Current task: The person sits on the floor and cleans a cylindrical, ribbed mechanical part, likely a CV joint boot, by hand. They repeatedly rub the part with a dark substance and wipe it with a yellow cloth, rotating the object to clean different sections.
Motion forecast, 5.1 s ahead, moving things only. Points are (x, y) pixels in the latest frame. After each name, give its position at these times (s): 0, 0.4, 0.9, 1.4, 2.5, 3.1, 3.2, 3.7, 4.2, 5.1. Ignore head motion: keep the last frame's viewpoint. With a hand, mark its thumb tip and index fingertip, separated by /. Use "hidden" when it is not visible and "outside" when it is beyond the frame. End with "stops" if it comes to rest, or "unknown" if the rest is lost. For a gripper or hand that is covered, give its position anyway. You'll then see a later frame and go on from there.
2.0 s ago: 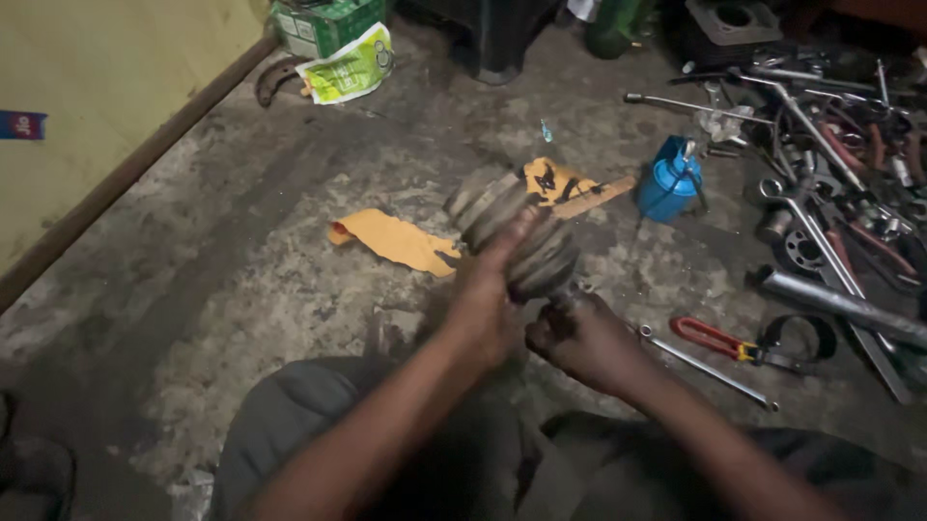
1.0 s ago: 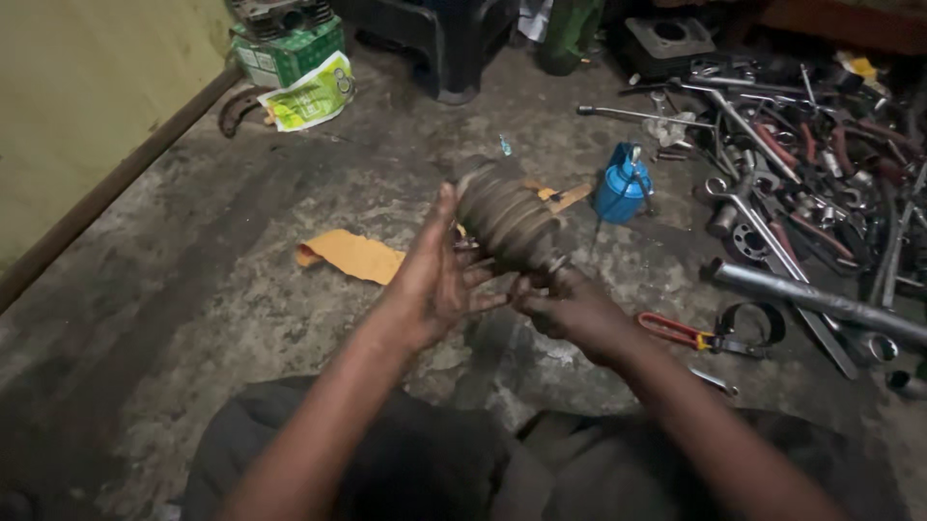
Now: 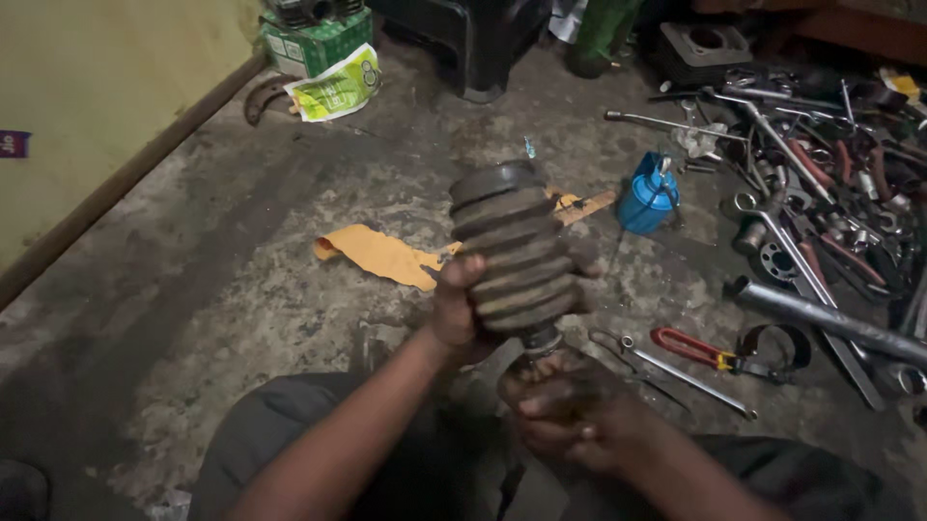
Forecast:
ribbed rubber CV boot: (513, 252) (541, 211) (512, 255) (470, 255) (309, 162) (367, 236) (366, 234) (363, 232) (369, 231) (283, 126)
grease-stained yellow cloth strip: (416, 266) (416, 266) (416, 266) (416, 266) (416, 266) (416, 266) (419, 199) (416, 203) (432, 215) (444, 235)
left hand: (471, 260)/(562, 236) (489, 226)/(519, 228) (514, 261)/(526, 229) (393, 241)/(492, 221) (237, 158)/(282, 134) (340, 213)/(354, 227) (339, 212)/(357, 224) (333, 211)/(354, 230) (342, 209)/(359, 237) (264, 105)/(246, 146)
right hand: (536, 395)/(546, 398) (558, 316)/(559, 308) (526, 388)/(539, 387) (547, 383)/(523, 389) (515, 335)/(502, 281) (446, 286)/(436, 266) (449, 288)/(441, 266) (448, 274)/(449, 249) (432, 264)/(421, 251) (386, 262)/(389, 239)

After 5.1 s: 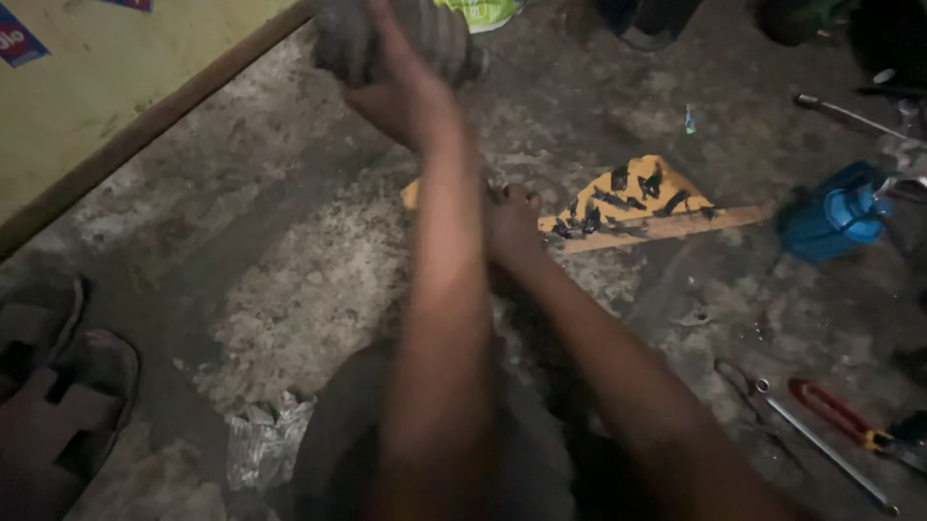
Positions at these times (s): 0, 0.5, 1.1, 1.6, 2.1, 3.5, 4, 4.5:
ribbed rubber CV boot: (398, 41) (504, 173) (584, 117) (584, 130) (604, 149) (631, 161) (629, 207) (693, 256)
grease-stained yellow cloth strip: (579, 224) (623, 241) (678, 234) (653, 240) (649, 212) (919, 235) stops
left hand: (383, 9)/(349, 60) (545, 154)/(493, 138) (614, 69)/(593, 73) (619, 91)/(599, 94) (638, 103)/(609, 115) (659, 127)/(640, 121) (629, 149)/(637, 161) (703, 310)/(714, 197)
right hand: (476, 217)/(483, 190) (560, 270)/(559, 237) (605, 269)/(617, 229) (705, 173)/(735, 160) (713, 147)/(720, 147) (653, 361)/(660, 308) (694, 367)/(722, 274) (775, 373)/(818, 291)

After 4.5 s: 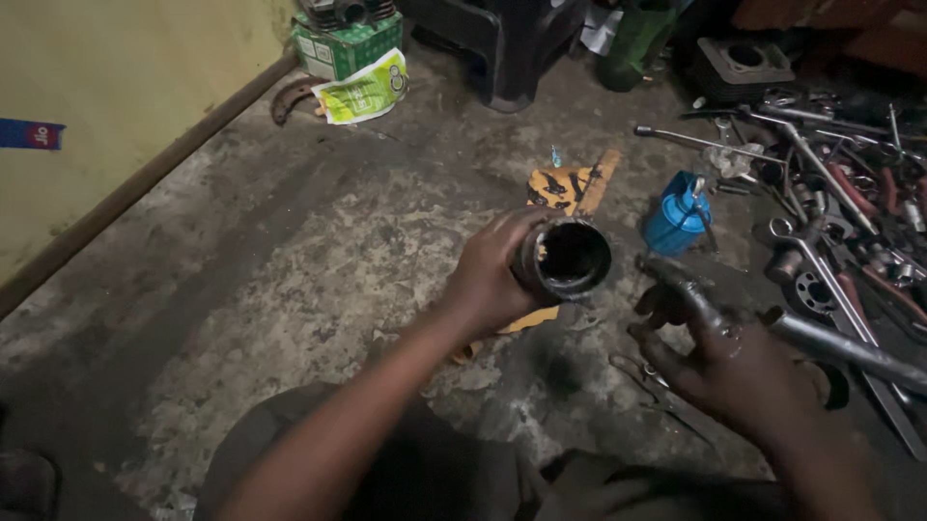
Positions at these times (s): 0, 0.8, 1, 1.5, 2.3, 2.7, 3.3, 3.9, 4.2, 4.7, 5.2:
ribbed rubber CV boot: (558, 260) (622, 324) (631, 334) (628, 317) (599, 303) (596, 291) (605, 299) (613, 312) (603, 317) (587, 303) (579, 307)
left hand: (575, 300)/(560, 215) (617, 326)/(625, 271) (623, 326)/(626, 285) (624, 343)/(614, 297) (601, 330)/(585, 241) (596, 323)/(592, 240) (599, 316)/(600, 254) (582, 343)/(618, 268) (589, 346)/(616, 270) (549, 319)/(596, 254) (551, 290)/(590, 264)
right hand: (638, 340)/(647, 271) (630, 330)/(661, 267) (642, 328)/(672, 285) (630, 338)/(687, 284) (655, 423)/(663, 345) (583, 403)/(601, 339) (573, 395)/(582, 322) (588, 415)/(583, 370) (599, 415)/(588, 359) (597, 384)/(605, 348) (580, 366)/(590, 350)

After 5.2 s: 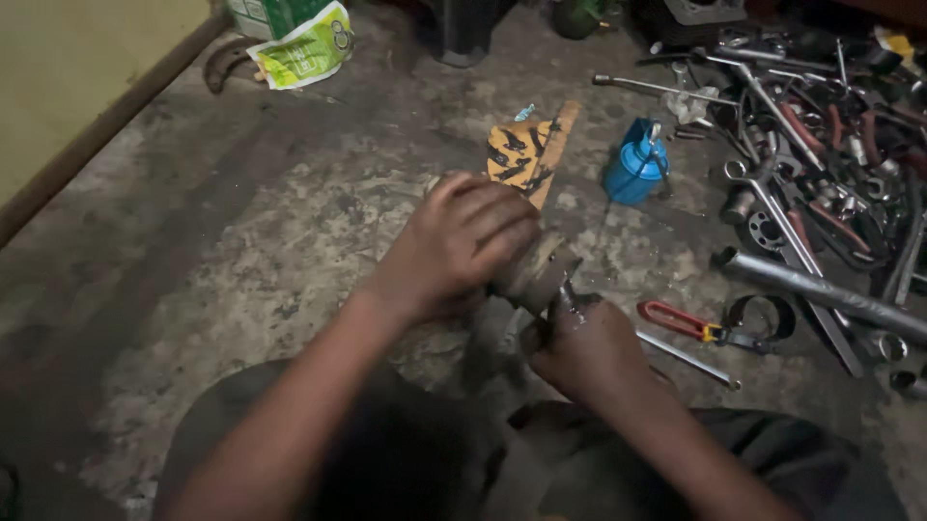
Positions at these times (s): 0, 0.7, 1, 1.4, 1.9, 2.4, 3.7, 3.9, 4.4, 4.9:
ribbed rubber CV boot: (524, 263) (521, 247) (412, 119) (455, 206) (439, 222) (432, 244) (470, 193) (459, 181) (456, 169) (453, 162)
grease-stained yellow cloth strip: (523, 165) (523, 165) (523, 165) (505, 218) (509, 221) (502, 225) (486, 194) stops
left hand: (497, 249)/(532, 220) (534, 255)/(512, 204) (449, 156)/(381, 100) (451, 172)/(463, 183) (419, 187)/(449, 196) (423, 216)/(442, 225) (431, 144)/(472, 162) (419, 134)/(464, 144) (408, 124)/(458, 130) (401, 124)/(456, 123)
right hand: (534, 323)/(543, 307) (616, 324)/(613, 349) (562, 312)/(552, 225) (503, 284)/(472, 262) (491, 299)/(471, 274) (509, 302)/(494, 281) (517, 303)/(501, 231) (502, 301)/(492, 234) (489, 291)/(483, 232) (517, 282)/(513, 285)

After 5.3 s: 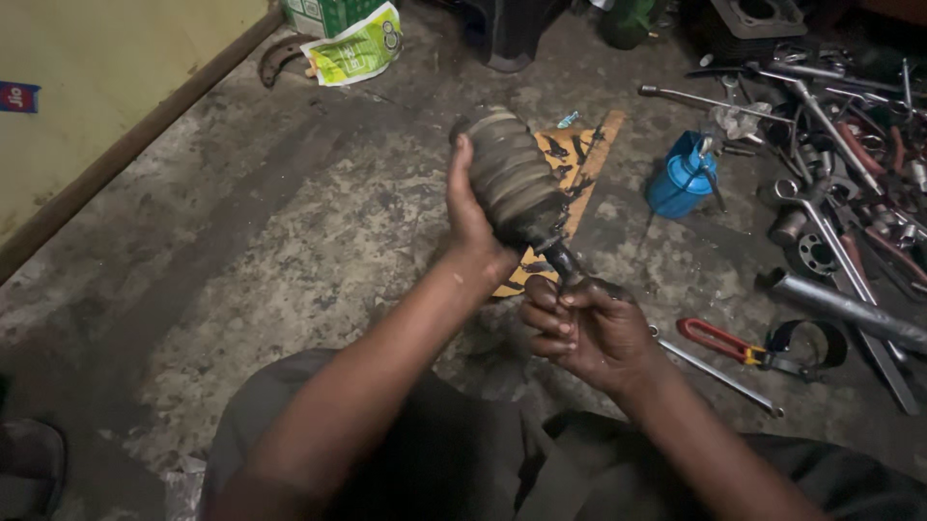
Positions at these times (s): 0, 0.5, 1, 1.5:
ribbed rubber CV boot: (508, 177) (490, 180) (491, 184) (484, 182)
left hand: (455, 136)/(515, 138) (435, 145)/(501, 148) (447, 142)/(497, 147) (444, 142)/(495, 148)
right hand: (570, 300)/(557, 290) (573, 315)/(557, 286) (560, 297)/(562, 233) (551, 299)/(545, 230)

